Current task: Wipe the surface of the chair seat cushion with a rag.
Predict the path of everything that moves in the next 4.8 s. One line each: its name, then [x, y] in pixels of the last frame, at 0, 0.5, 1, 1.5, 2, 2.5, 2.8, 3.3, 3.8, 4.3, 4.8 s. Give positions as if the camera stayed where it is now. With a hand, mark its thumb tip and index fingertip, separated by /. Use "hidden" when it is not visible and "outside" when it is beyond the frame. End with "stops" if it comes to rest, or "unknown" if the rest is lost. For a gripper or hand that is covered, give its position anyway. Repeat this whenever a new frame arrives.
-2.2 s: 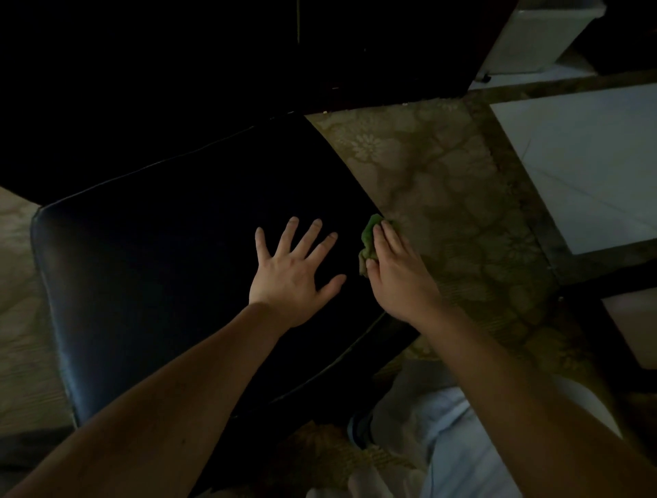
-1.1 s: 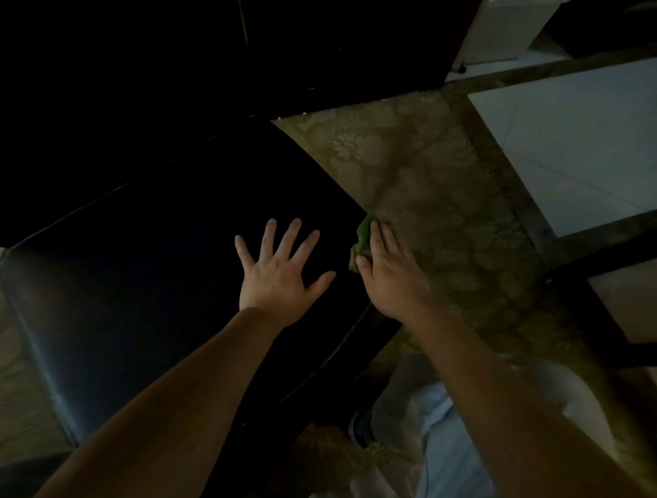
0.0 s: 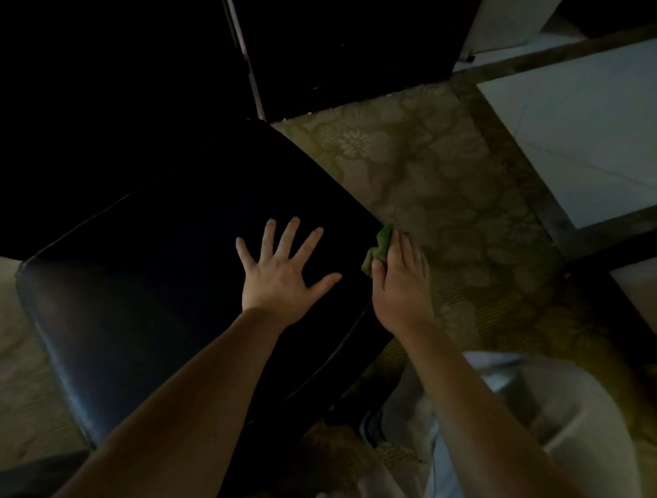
green rag: [381, 246] [377, 221] [368, 211] [365, 214] [356, 203] [351, 186] [348, 196] [351, 190] [344, 181] [344, 176] [345, 194]
black leather swivel chair: [205, 287] [197, 294] [194, 285] [199, 279] [198, 278] [202, 273] [201, 272] [202, 276] [198, 276] [199, 274] [202, 273]
left hand: [336, 271]/[316, 223] [322, 280]/[317, 233] [322, 278]/[319, 234] [324, 268]/[318, 227] [325, 257]/[314, 214] [327, 251]/[311, 208] [327, 250]/[311, 207] [326, 247]/[309, 206] [326, 241]/[307, 200] stops
right hand: [377, 258]/[395, 230] [375, 228]/[389, 203] [367, 223]/[380, 196] [350, 236]/[363, 205] [342, 221]/[352, 191] [339, 197]/[351, 167] [333, 211]/[344, 180] [338, 208]/[349, 178] [334, 196]/[345, 165] [332, 191]/[343, 161] [332, 213]/[343, 180]

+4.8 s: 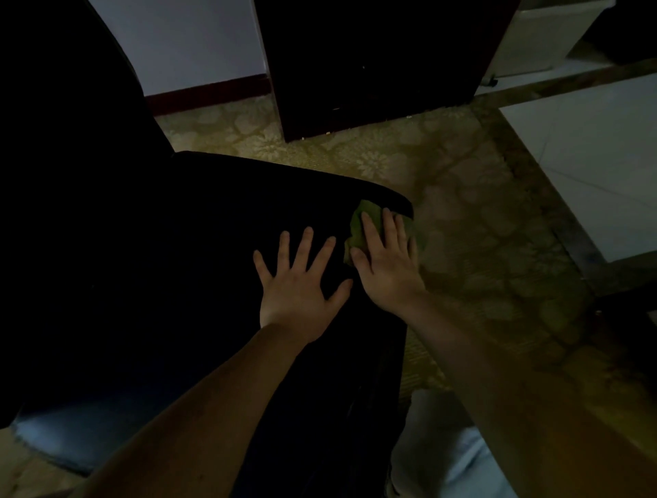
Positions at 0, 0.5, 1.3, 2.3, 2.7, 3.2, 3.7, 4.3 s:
green rag: [370, 226] [363, 217] [353, 217] [347, 220] [343, 227] [343, 220] [343, 232] [345, 239]
black leather swivel chair: [216, 308] [214, 309] [214, 322] [217, 319] [219, 316] [220, 314] [221, 315] [224, 311]
left hand: [348, 278]/[329, 232] [346, 269]/[325, 227] [320, 299]/[308, 251] [324, 295]/[305, 245] [323, 290]/[304, 242] stops
right hand: [355, 246]/[367, 211] [349, 234]/[361, 201] [342, 233]/[352, 201] [336, 237]/[346, 205] [337, 249]/[335, 215] [334, 230]/[341, 201] [330, 249]/[335, 214] [334, 250]/[335, 223]

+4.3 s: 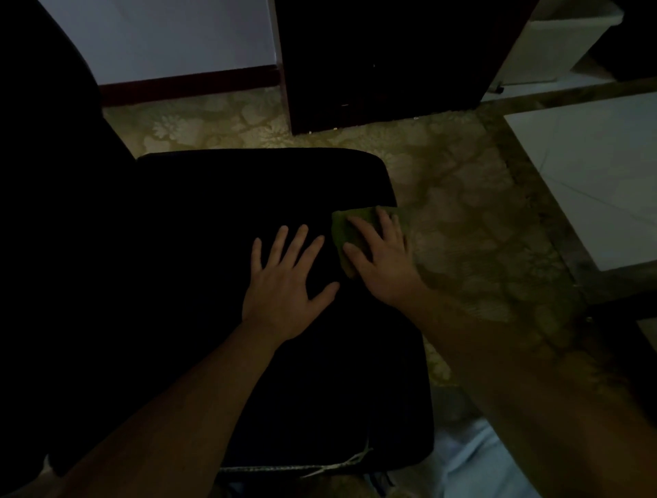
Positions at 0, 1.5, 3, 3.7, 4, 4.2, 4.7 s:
green rag: [359, 232] [358, 237] [362, 222] [363, 258] [367, 283] [366, 274] [364, 280]
black leather swivel chair: [238, 296] [236, 294] [238, 293] [225, 306] [228, 303] [231, 300] [234, 296]
left hand: [335, 280]/[318, 233] [336, 277]/[317, 230] [340, 270]/[316, 227] [323, 327]/[313, 275] [322, 326]/[312, 276] [325, 329]/[313, 278] [329, 325]/[312, 273]
right hand: [349, 242]/[350, 215] [347, 253]/[357, 217] [353, 233]/[367, 203] [352, 272]/[370, 238] [347, 301]/[360, 260] [345, 288]/[358, 248] [340, 300]/[352, 256]

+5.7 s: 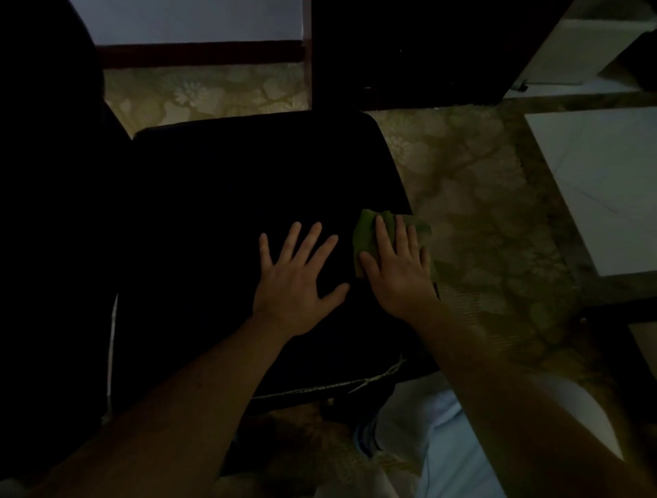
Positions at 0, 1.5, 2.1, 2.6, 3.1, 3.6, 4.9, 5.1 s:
green rag: [382, 238] [396, 275] [394, 269] [395, 281] [392, 302] [398, 307] [400, 309] [405, 324]
black leather swivel chair: [259, 249] [263, 256] [264, 255] [261, 254] [259, 253] [260, 251] [273, 260] [273, 260]
left hand: [347, 282]/[332, 232] [347, 317]/[337, 270] [360, 322]/[349, 269] [358, 324]/[348, 269] [353, 329]/[346, 273] [352, 329]/[345, 273] [349, 335]/[336, 278] [349, 339]/[335, 279]
right hand: [365, 251]/[381, 216] [377, 289]/[392, 252] [376, 284]/[389, 245] [380, 297]/[387, 257] [375, 323]/[382, 277] [378, 326]/[390, 282] [378, 320]/[394, 281] [380, 338]/[397, 294]

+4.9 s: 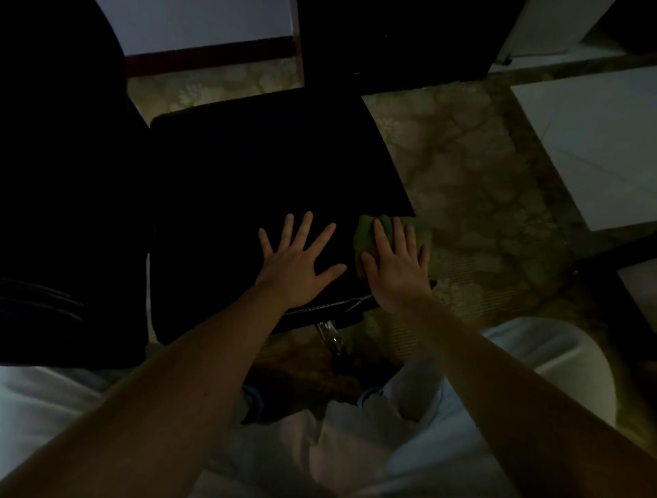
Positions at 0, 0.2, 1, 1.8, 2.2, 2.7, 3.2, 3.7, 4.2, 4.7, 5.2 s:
green rag: [386, 242] [390, 251] [393, 271] [402, 278] [385, 274] [391, 274] [386, 276] [387, 271] [398, 262] [396, 268] [402, 264]
left hand: [343, 264]/[329, 221] [343, 267]/[329, 222] [342, 268]/[328, 222] [334, 269]/[323, 225] [331, 271]/[320, 226] [324, 269]/[318, 228] stops
right hand: [367, 252]/[380, 220] [369, 263]/[382, 229] [373, 285]/[383, 252] [385, 293]/[388, 261] [360, 304]/[363, 268] [368, 301]/[373, 264] [363, 300]/[371, 264] [361, 295]/[368, 258] [381, 270]/[390, 240] [378, 277]/[387, 246] [383, 272]/[390, 242]

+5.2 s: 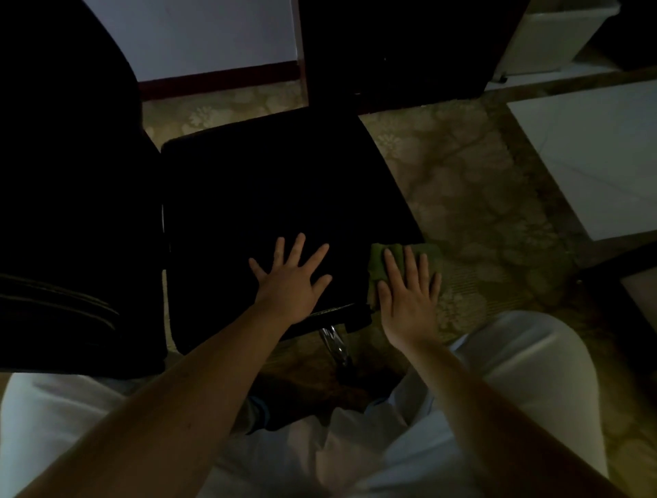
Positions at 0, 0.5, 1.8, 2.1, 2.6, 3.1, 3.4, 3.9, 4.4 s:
green rag: [402, 271] [402, 269] [380, 283] [383, 283] [380, 281] [382, 282] [367, 288] [367, 291] [358, 295]
left hand: [329, 274]/[323, 240] [313, 281]/[293, 240] [314, 283]/[298, 243] [315, 283]/[298, 244] [313, 280]/[300, 243] [313, 281]/[300, 243] [312, 280]/[299, 243] [311, 279]/[298, 242] [297, 282]/[279, 242]
right hand: [384, 279]/[391, 251] [390, 273]/[394, 245] [356, 299]/[359, 269] [359, 292]/[366, 261] [355, 293]/[361, 263] [356, 290]/[365, 260] [340, 303]/[347, 273] [338, 307]/[346, 276] [327, 308]/[335, 276]

